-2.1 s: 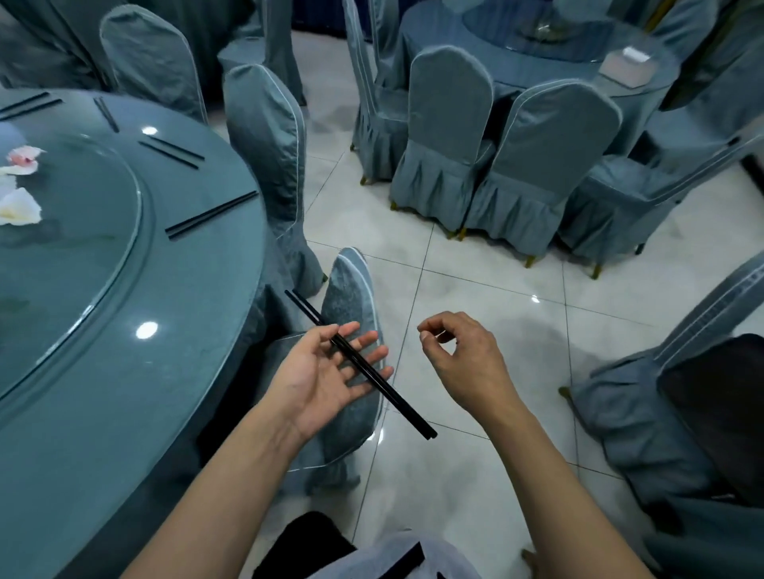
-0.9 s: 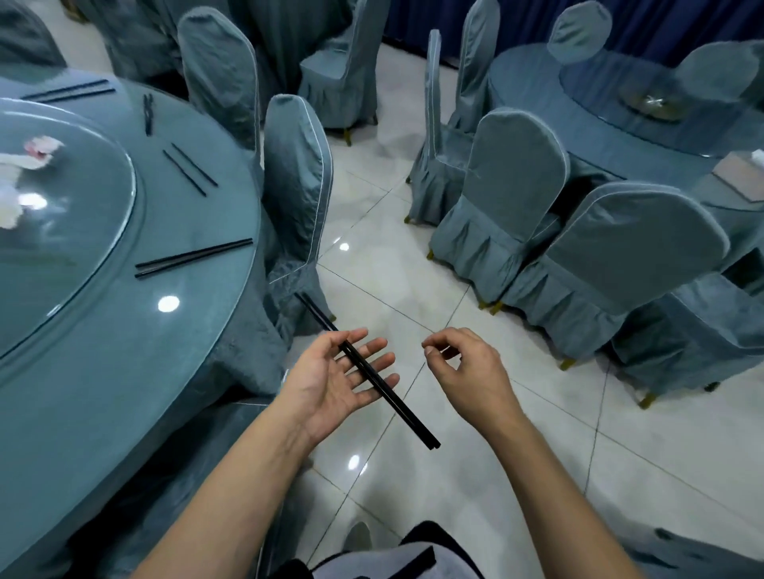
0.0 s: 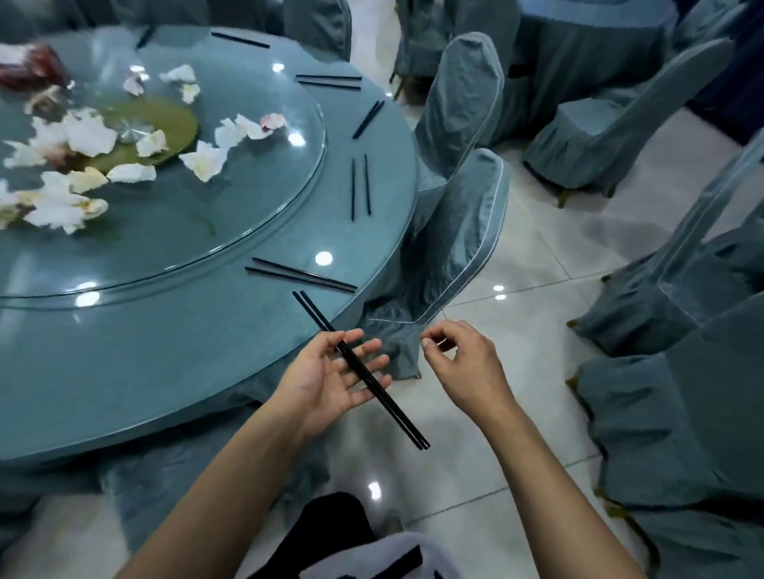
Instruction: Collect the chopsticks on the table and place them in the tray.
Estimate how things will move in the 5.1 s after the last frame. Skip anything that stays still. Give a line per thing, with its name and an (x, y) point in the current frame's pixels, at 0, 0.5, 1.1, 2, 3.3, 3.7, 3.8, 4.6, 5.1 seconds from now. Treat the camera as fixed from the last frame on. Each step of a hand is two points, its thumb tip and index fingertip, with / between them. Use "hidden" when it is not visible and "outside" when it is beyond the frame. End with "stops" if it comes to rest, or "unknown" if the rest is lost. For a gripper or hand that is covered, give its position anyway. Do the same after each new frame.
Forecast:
bundle of black chopsticks: (362, 370) (317, 317) (287, 292) (267, 294) (290, 248) (295, 238) (294, 230) (314, 202) (317, 202)
left hand: (349, 338)/(366, 336) (303, 292)/(315, 292) (270, 275)/(284, 272) (249, 277)/(262, 275) (286, 239)/(289, 233) (288, 228)/(290, 222) (288, 221)/(290, 216) (306, 192)/(309, 192) (309, 193)/(312, 191)
right hand: (426, 341)/(421, 343) (367, 282)/(365, 283) (338, 275)/(342, 274) (333, 285)/(337, 283) (335, 255)/(336, 256) (341, 223)/(348, 229) (350, 215)/(355, 220) (358, 200)/(354, 191) (359, 199)/(361, 200)

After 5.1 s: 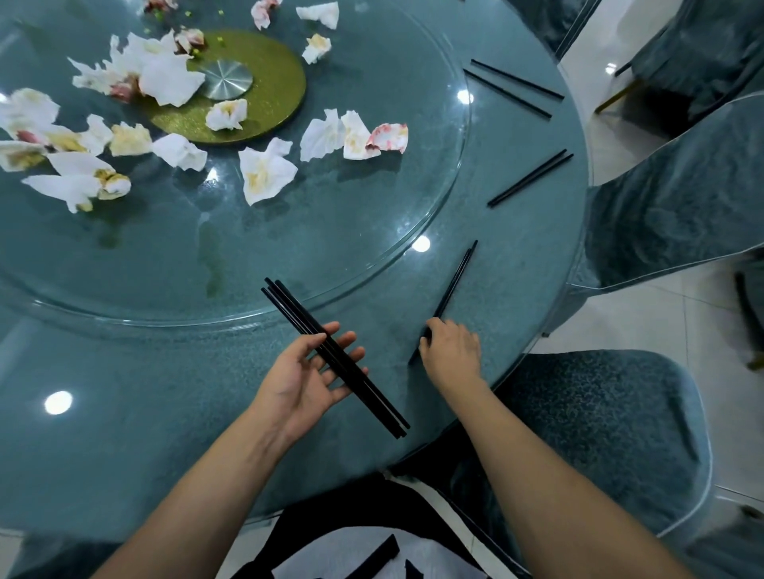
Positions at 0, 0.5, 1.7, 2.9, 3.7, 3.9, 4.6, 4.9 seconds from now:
bundle of black chopsticks: (335, 357) (335, 359) (343, 364) (449, 426) outside outside outside outside
pair of black chopsticks: (444, 302) (448, 312) (373, 325) hidden hidden hidden hidden hidden
left hand: (329, 340)/(342, 328) (327, 343)/(340, 331) (337, 342)/(359, 337) (462, 398)/(482, 400) (724, 535)/(753, 544) outside outside outside
right hand: (426, 334)/(431, 331) (441, 346)/(458, 341) (391, 387)/(398, 388) (546, 470)/(545, 461) outside outside outside outside

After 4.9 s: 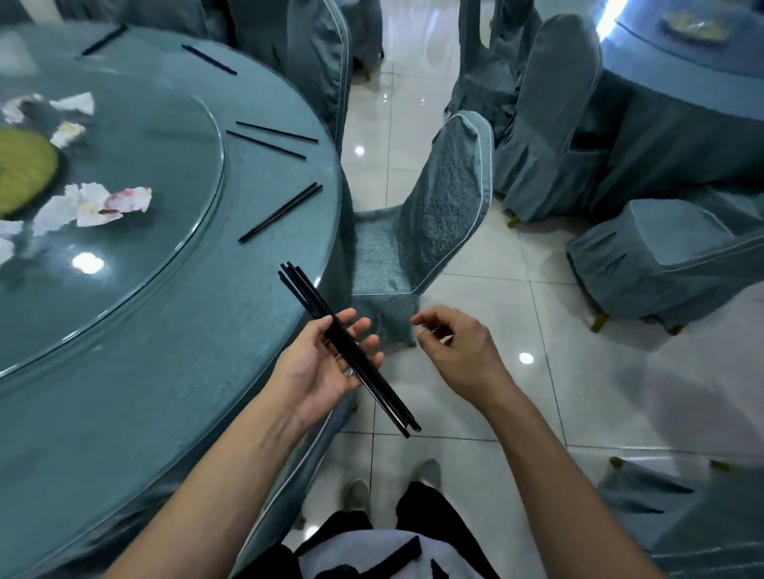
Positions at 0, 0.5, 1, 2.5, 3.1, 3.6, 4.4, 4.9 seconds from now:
bundle of black chopsticks: (349, 349) (372, 279) (381, 236) (281, 199) (275, 206) (278, 207) (293, 168) (329, 156)
pair of black chopsticks: (281, 212) (281, 212) (281, 212) (284, 209) (279, 214) (285, 204) (295, 172) hidden
left hand: (336, 319)/(359, 316) (358, 255)/(376, 248) (363, 220)/(377, 211) (265, 193)/(271, 184) (259, 201)/(266, 194) (262, 202)/(269, 194) (284, 159)/(288, 153) (322, 146)/(324, 138)
right hand: (419, 329)/(412, 326) (425, 250)/(419, 248) (419, 209)/(415, 207) (309, 187)/(301, 183) (308, 198)/(307, 195) (311, 199)/(318, 200) (329, 160)/(333, 158) (360, 133)/(363, 137)

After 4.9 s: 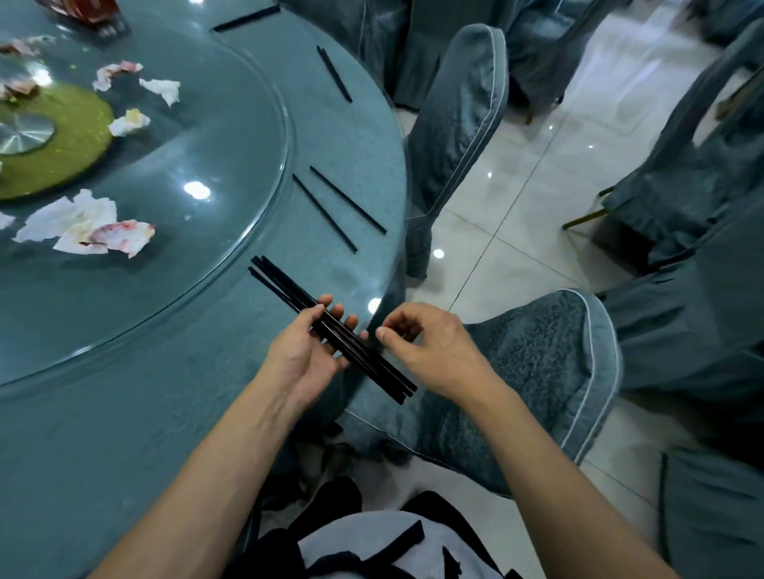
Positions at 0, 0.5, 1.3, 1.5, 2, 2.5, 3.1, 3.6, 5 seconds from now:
bundle of black chopsticks: (332, 330) (466, 349) (658, 359) (656, 329) (633, 249) (598, 202) (592, 160) (544, 147) (407, 166)
left hand: (331, 308)/(338, 302) (461, 325)/(475, 319) (653, 330)/(663, 325) (650, 302)/(661, 296) (622, 226)/(632, 220) (584, 186)/(594, 177) (578, 148)/(582, 139) (528, 136)/(529, 127) (392, 166)/(386, 157)
right hand: (384, 330)/(389, 332) (544, 335)/(537, 327) (731, 347)/(722, 331) (725, 316)/(716, 302) (683, 223)/(673, 217) (632, 172)/(623, 169) (607, 121)/(599, 121) (548, 109)/(541, 108) (385, 158)/(358, 161)

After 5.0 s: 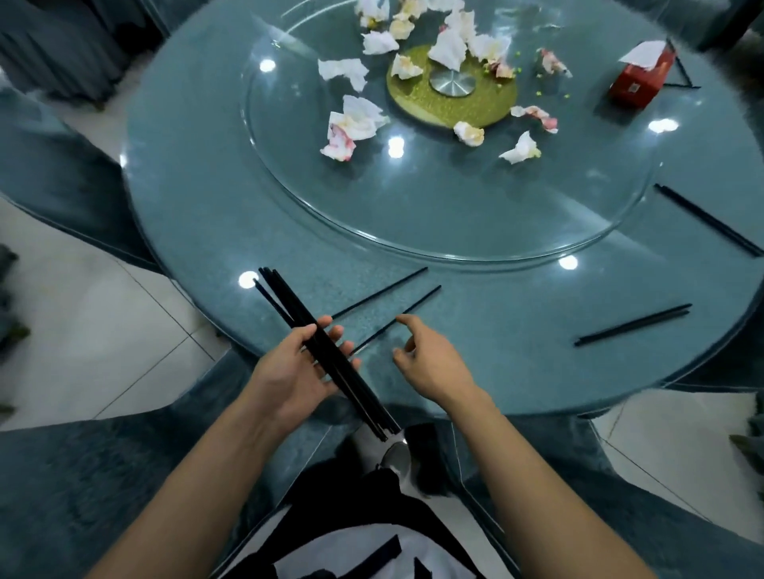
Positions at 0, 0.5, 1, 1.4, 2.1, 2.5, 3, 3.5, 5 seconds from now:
bundle of black chopsticks: (327, 352) (298, 326) (289, 316) (306, 310) (325, 314) (353, 311) (370, 304) (377, 312) outside
pair of black chopsticks: (383, 309) (383, 309) (387, 315) (401, 328) (411, 340) (401, 297) (379, 308) hidden hidden
left hand: (320, 327)/(337, 322) (292, 306)/(306, 299) (286, 296)/(299, 290) (303, 290)/(315, 285) (323, 293)/(335, 289) (352, 288)/(366, 287) (371, 281)/(382, 278) (384, 289)/(391, 288) outside
right hand: (395, 349)/(396, 316) (362, 333)/(360, 293) (365, 326)/(374, 313) (405, 334)/(407, 325) (416, 348)/(419, 347) (401, 305)/(406, 305) (384, 311)/(388, 309) (386, 307)/(388, 298) outside

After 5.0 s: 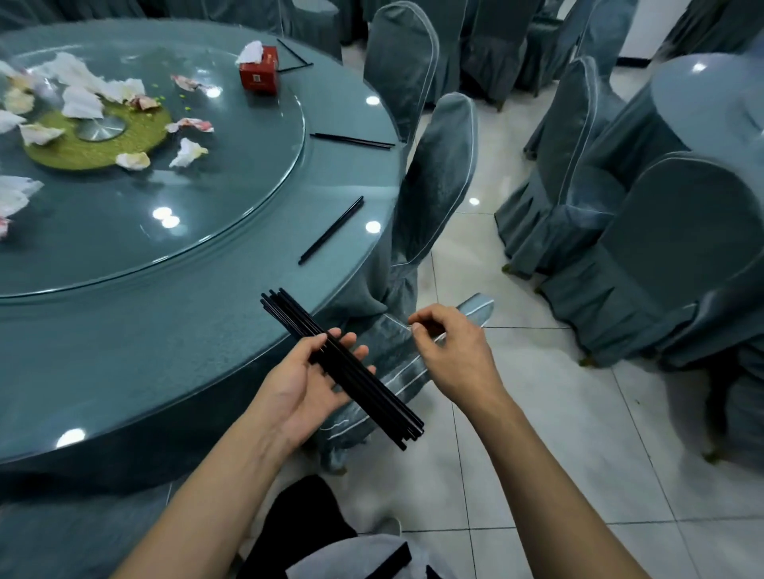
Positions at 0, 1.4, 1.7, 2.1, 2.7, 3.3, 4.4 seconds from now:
bundle of black chopsticks: (341, 368) (435, 224) (432, 210) (452, 200) (419, 188) (377, 190) (357, 192)
left hand: (333, 339)/(347, 334) (423, 205)/(429, 200) (417, 196)/(421, 191) (434, 189)/(436, 183) (402, 180)/(401, 175) (359, 186)/(355, 181) (341, 187)/(337, 182)
right hand: (419, 323)/(412, 324) (472, 200)/(469, 202) (450, 183)/(448, 184) (451, 175)/(450, 177) (412, 170)/(410, 172) (363, 190)/(354, 191) (360, 207)/(357, 208)

